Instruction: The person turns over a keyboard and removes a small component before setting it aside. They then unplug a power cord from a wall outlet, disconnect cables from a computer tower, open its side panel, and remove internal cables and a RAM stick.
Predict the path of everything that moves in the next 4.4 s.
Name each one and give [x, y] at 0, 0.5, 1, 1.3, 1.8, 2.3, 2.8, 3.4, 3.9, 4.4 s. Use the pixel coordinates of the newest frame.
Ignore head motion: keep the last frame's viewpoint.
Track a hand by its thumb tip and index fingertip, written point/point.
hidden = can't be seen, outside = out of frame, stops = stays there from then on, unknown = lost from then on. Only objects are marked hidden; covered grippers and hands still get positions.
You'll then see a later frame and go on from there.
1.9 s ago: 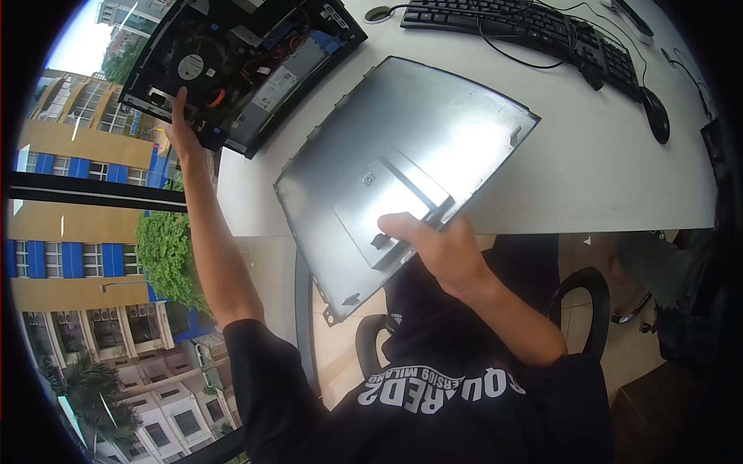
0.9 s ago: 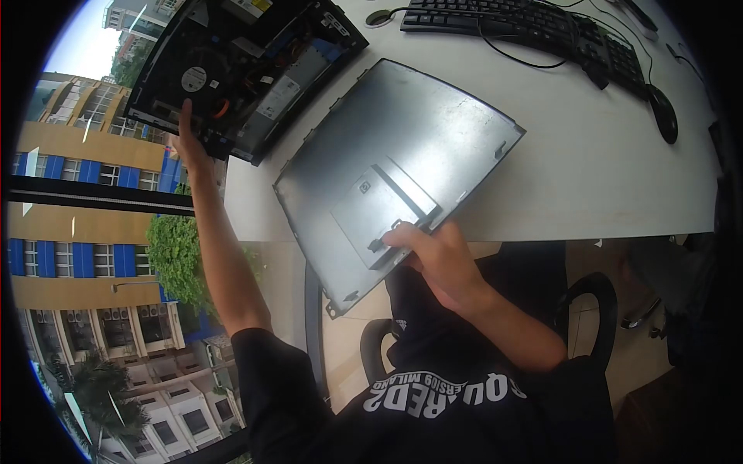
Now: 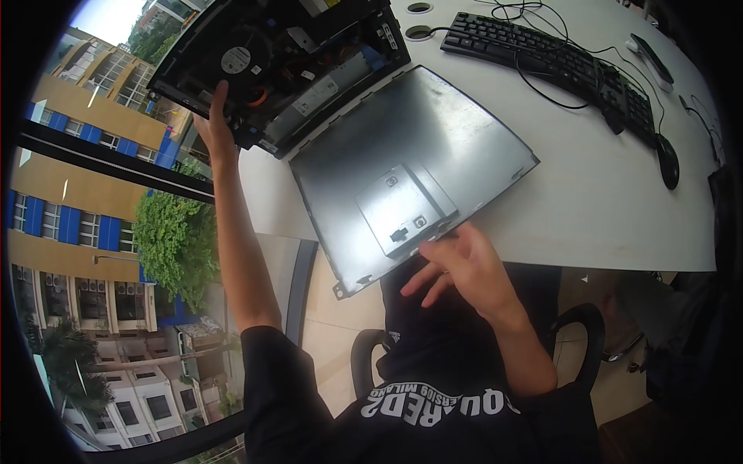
silver metal side panel: [402, 174] [390, 166] [384, 160] [385, 159] [382, 157] [384, 152] stops
orange SATA cable: [258, 99] [258, 99] [258, 99] [258, 99] [258, 99] [258, 99] [256, 88] [256, 87] [251, 96] [271, 137]
left hand: [222, 85]/[214, 79] [220, 83]/[216, 78] [218, 83]/[214, 79] [217, 83]/[214, 80] [218, 82]/[213, 79] [248, 113]/[227, 111] [266, 81]/[257, 92] [261, 89]/[258, 107] [255, 102]/[254, 116] [277, 136]/[280, 150]
right hand: [425, 242]/[421, 232] [423, 247]/[407, 230] [405, 250]/[414, 247] [403, 244]/[416, 248] [402, 238]/[416, 244] [452, 328]/[452, 310] [451, 305]/[453, 297] [454, 301]/[452, 295] [458, 302]/[459, 294] [452, 303]/[454, 294]

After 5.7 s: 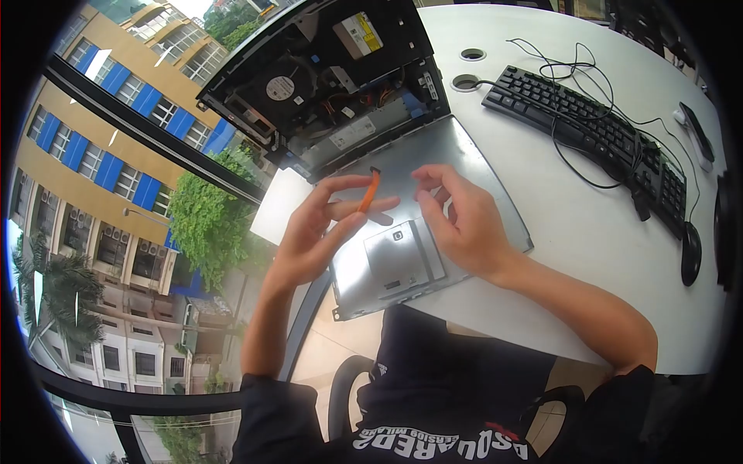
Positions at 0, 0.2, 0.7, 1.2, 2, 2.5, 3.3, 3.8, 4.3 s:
orange SATA cable: [366, 204] [380, 218] [381, 215] [401, 189] [403, 176] [404, 185] [415, 181] [401, 169] [400, 160]
left hand: [366, 216]/[365, 176] [372, 236]/[372, 202] [362, 232]/[370, 226] [372, 203]/[383, 195] [374, 192]/[378, 181] [378, 196]/[378, 186] [404, 194]/[398, 191] [386, 187]/[385, 184] [383, 157]/[383, 147]
right hand: [425, 202]/[422, 185] [415, 207]/[400, 210] [408, 197]/[403, 207] [428, 188]/[429, 189] [443, 181]/[445, 174] [444, 180]/[450, 176] [443, 184]/[453, 183] [473, 137]/[473, 149] [498, 121]/[486, 137]

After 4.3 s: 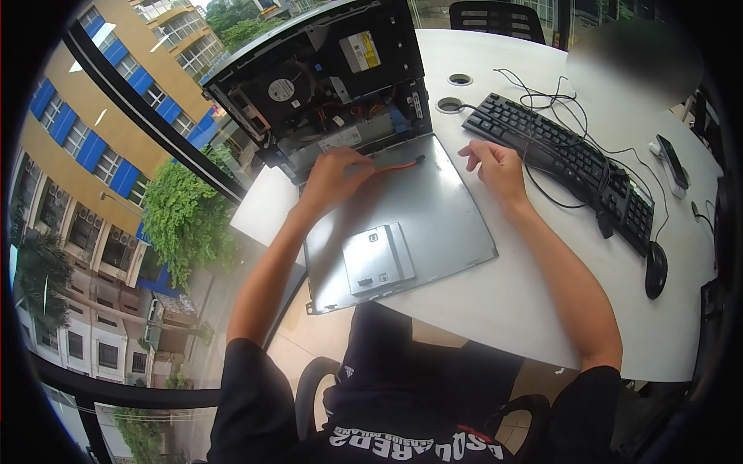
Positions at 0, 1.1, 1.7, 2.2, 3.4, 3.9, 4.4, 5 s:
slim optical drive: [356, 55] [359, 53] [359, 55] [356, 56] [390, 174] [385, 193] [391, 194] [398, 183]
left hand: [366, 165]/[367, 156] [326, 63]/[316, 68] [325, 64]/[316, 71] [321, 64]/[312, 71] [310, 173]/[311, 173] [325, 212]/[326, 207] [339, 222]/[338, 207] [344, 215]/[346, 203]

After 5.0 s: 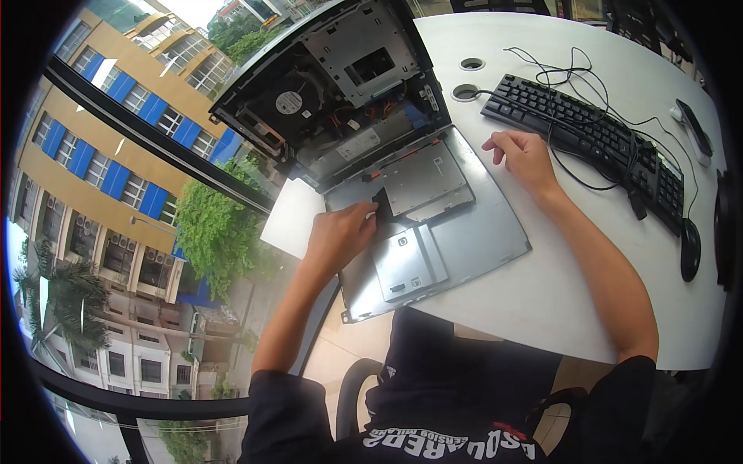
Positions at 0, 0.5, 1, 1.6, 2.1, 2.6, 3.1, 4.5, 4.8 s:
slim optical drive: [423, 182] [436, 191] stops
metal drive cage with blue handle: [370, 67] [370, 67] [370, 67] [370, 67] [370, 67] [375, 60] [372, 61] [388, 92] [397, 125]
left hand: [371, 222]/[371, 209] [332, 87]/[313, 82] [350, 71]/[324, 75] [349, 72]/[323, 79] [394, 98]/[381, 76] [391, 90]/[385, 74] [391, 92]/[383, 73] [416, 125]/[399, 111] [429, 171]/[410, 155]

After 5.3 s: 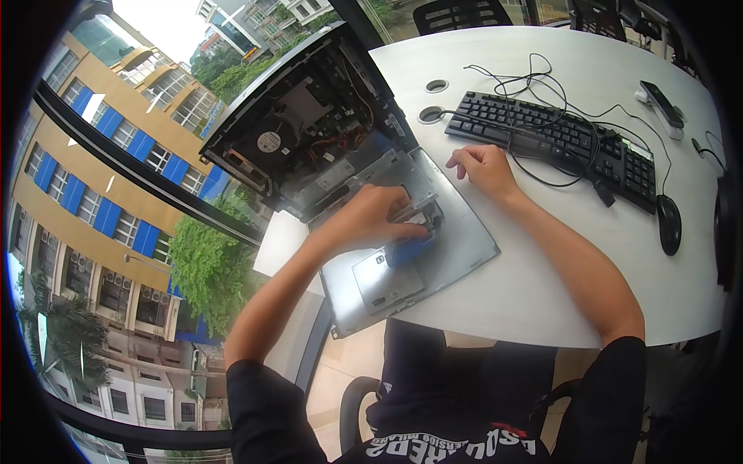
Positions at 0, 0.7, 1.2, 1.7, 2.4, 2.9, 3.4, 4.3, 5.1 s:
left hand: [423, 233]/[402, 221] [338, 93]/[324, 107] [325, 66]/[311, 72] [308, 62]/[305, 42] [303, 70]/[306, 46] [296, 63]/[304, 40] [296, 62]/[304, 38] [350, 116]/[357, 114] [355, 122]/[354, 110]

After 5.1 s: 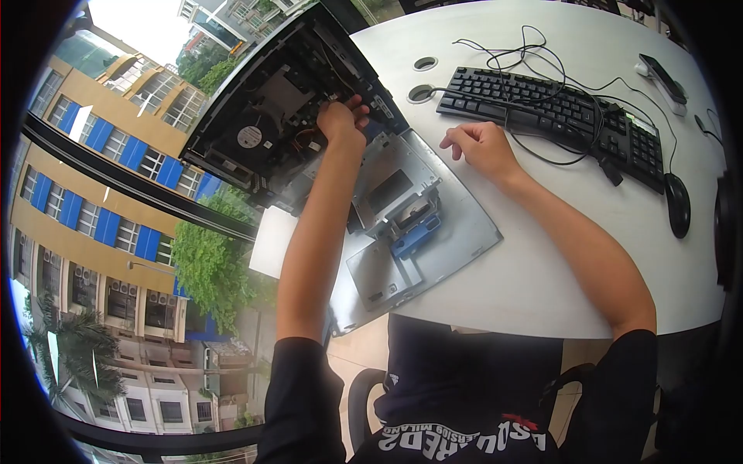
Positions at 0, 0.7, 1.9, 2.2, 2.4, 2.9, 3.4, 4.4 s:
left hand: [339, 107]/[338, 95] [331, 101]/[339, 100] [226, 61]/[219, 72] stops
right hand: [451, 135]/[446, 148] [451, 135]/[445, 147] [330, 132]/[327, 111] [331, 141]/[324, 110] [334, 143]/[323, 109] [336, 143]/[335, 109] [335, 137]/[331, 107] [333, 92]/[337, 96]

